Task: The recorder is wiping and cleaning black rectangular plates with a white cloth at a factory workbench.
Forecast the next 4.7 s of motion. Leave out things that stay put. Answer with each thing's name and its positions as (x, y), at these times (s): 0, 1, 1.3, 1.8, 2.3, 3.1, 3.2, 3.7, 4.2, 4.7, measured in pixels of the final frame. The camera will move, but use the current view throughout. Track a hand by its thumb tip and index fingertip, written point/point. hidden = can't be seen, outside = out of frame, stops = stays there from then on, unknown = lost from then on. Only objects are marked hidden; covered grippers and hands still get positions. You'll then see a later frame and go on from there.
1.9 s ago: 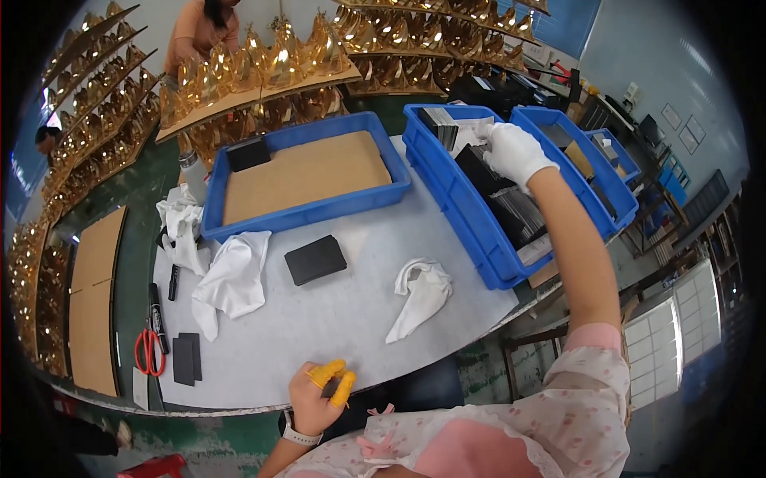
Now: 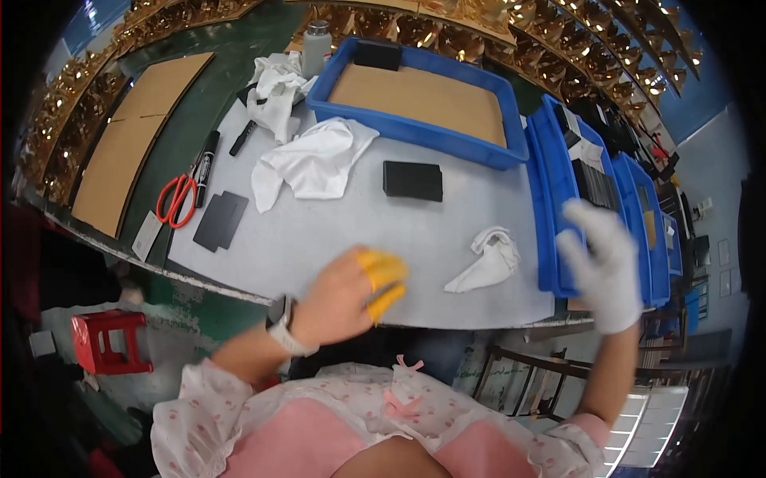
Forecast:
black rectangular plate: (413, 179) (416, 175) (419, 175) (441, 192) (447, 248) (435, 262) (442, 261) (465, 311) (463, 334) (458, 340)
left hand: (390, 287)/(398, 268) (388, 188)/(390, 149) (393, 188)/(390, 152) (422, 215)/(413, 168) (438, 278)/(421, 226) (428, 291)/(408, 244) (431, 288)/(412, 239) (452, 333)/(449, 289) (448, 356)/(451, 312) (443, 360)/(443, 318)
right hand: (563, 235)/(566, 204) (496, 268)/(492, 253) (500, 268)/(491, 255) (495, 272)/(489, 260) (495, 272)/(489, 261) (498, 273)/(492, 261) (530, 277)/(521, 259) (564, 298)/(563, 270) (486, 318)/(521, 286) (507, 317)/(526, 297)

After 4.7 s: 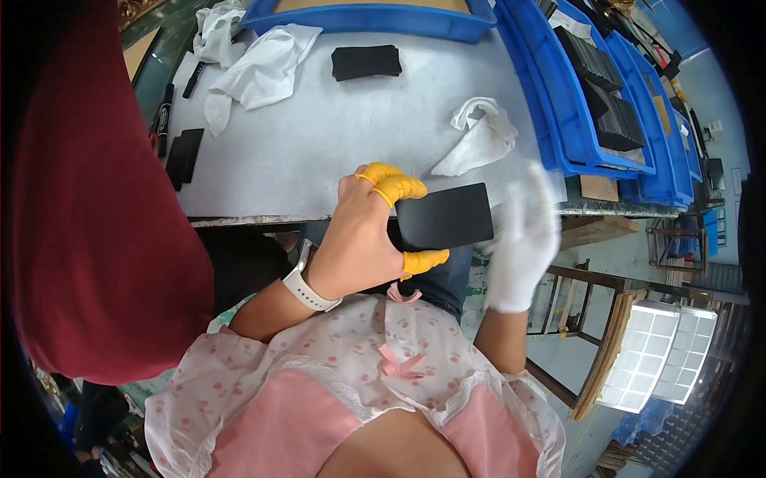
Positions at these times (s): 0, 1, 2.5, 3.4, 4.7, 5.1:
black rectangular plate: (444, 217) (452, 235) (451, 198) (445, 208) (376, 167) (215, 136)
left hand: (427, 244)/(412, 185) (431, 268)/(426, 197) (419, 241)/(431, 171) (399, 236)/(369, 133) (347, 211)/(319, 151) (213, 175)/(168, 156)
right hand: (501, 181)/(523, 159) (485, 204)/(503, 167) (395, 217)/(397, 192) (451, 184)/(458, 150) (510, 153)/(514, 136) (487, 147)/(491, 131)

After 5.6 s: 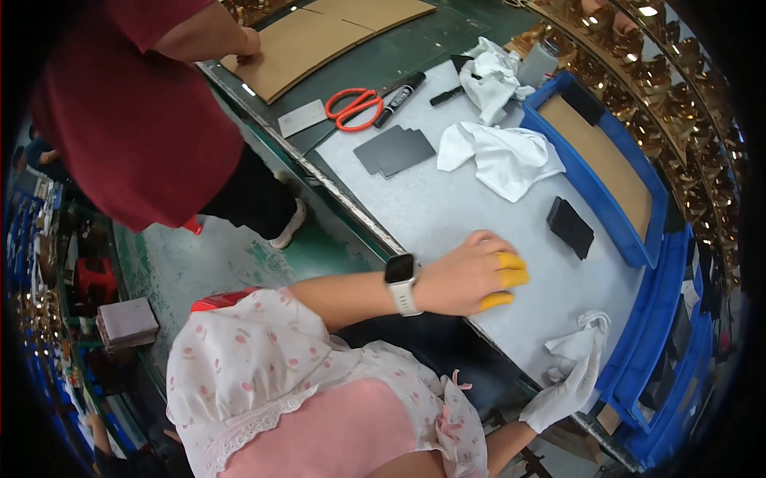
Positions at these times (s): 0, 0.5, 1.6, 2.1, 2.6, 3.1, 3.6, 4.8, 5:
black rectangular plate: (571, 227) (568, 234) (567, 340) (529, 379) (526, 375) (539, 374) (517, 378) (508, 373) (506, 378)
left hand: (498, 299)/(518, 274) (541, 232)/(565, 202) (536, 343)/(580, 296) (497, 380)/(544, 337) (493, 386)/(545, 328) (489, 383)/(548, 344) (475, 388)/(542, 331) (468, 391)/(516, 329) (470, 397)/(515, 338)
right hand: (581, 354)/(587, 344) (565, 352)/(572, 341) (548, 365)/(552, 332) (580, 359)/(589, 351) (547, 390)/(563, 358) (506, 364)/(520, 345) (540, 358)/(575, 344) (574, 345)/(586, 332) (522, 348)/(547, 319)

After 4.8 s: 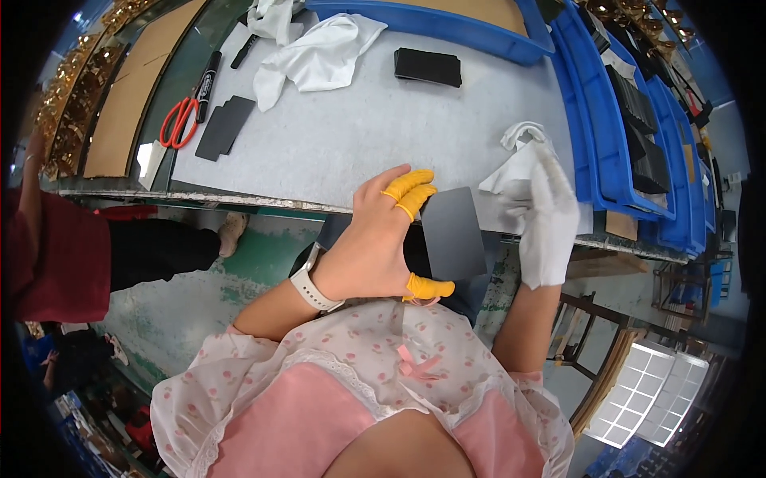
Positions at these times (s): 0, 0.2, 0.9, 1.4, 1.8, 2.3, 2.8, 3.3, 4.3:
black rectangular plate: (454, 234) (458, 241) (414, 184) (371, 133) (404, 161) (408, 175) (413, 182) (437, 173) (420, 154)
right hand: (513, 163)/(524, 144) (451, 199)/(463, 154) (504, 159)/(497, 146) (481, 210)/(489, 172) (497, 181)/(489, 153) (481, 158)/(464, 139) (467, 159)/(456, 141) (463, 146)/(471, 120) (513, 144)/(516, 118)

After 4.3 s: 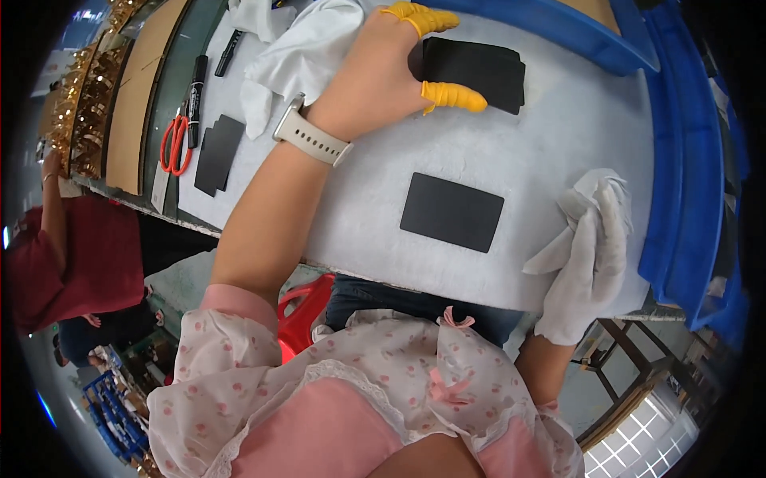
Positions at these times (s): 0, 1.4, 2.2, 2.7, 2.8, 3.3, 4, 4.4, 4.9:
black rectangular plate: (472, 73) (467, 72) (475, 76) (519, 314) (517, 330) (474, 343) (451, 337) (496, 324) (477, 330)
left hand: (462, 101)/(436, 19) (448, 101)/(424, 26) (456, 112)/(426, 27) (483, 325)/(494, 266) (484, 339)/(498, 286) (449, 352)/(438, 308) (437, 350)/(407, 312) (441, 378)/(379, 336) (433, 352)/(436, 327)
right hand: (580, 220)/(594, 181) (548, 225)/(574, 193) (552, 231)/(571, 200) (658, 309)/(656, 251) (620, 333)/(653, 278) (542, 311)/(570, 275) (484, 336)/(461, 344) (490, 329)/(515, 310) (409, 342)/(416, 312)

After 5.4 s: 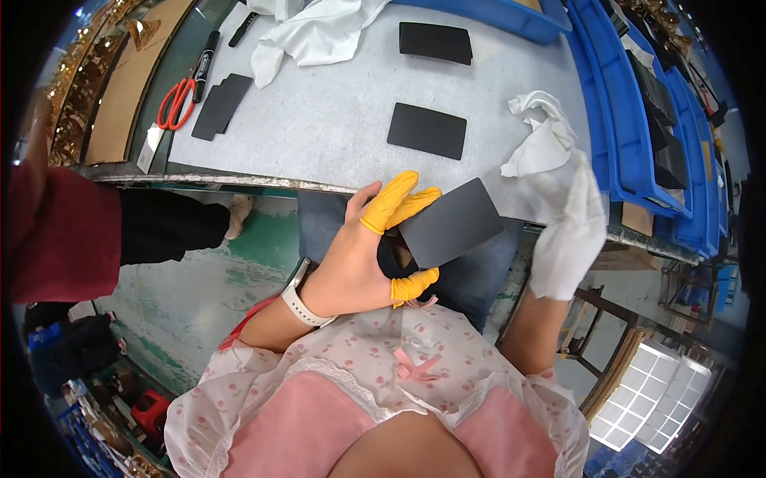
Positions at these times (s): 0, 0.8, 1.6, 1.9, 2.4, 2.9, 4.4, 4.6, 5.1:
black rectangular plate: (451, 223) (465, 225) (449, 234) (454, 233) (452, 211) (440, 205) (454, 198) (452, 201) (434, 146)
left hand: (421, 272)/(411, 170) (412, 256)/(393, 167) (417, 261)/(407, 202) (408, 264)/(394, 198) (410, 249)/(381, 189) (404, 244)/(370, 189) (419, 248)/(384, 144) (417, 245)/(383, 136) (405, 176)/(390, 81)
right hand: (567, 167)/(582, 151) (478, 171)/(483, 141) (402, 223)/(429, 164) (531, 148)/(543, 128) (434, 245)/(408, 209) (517, 220)/(555, 150) (537, 151)/(549, 130) (523, 144)/(537, 123) (529, 125)/(528, 105)

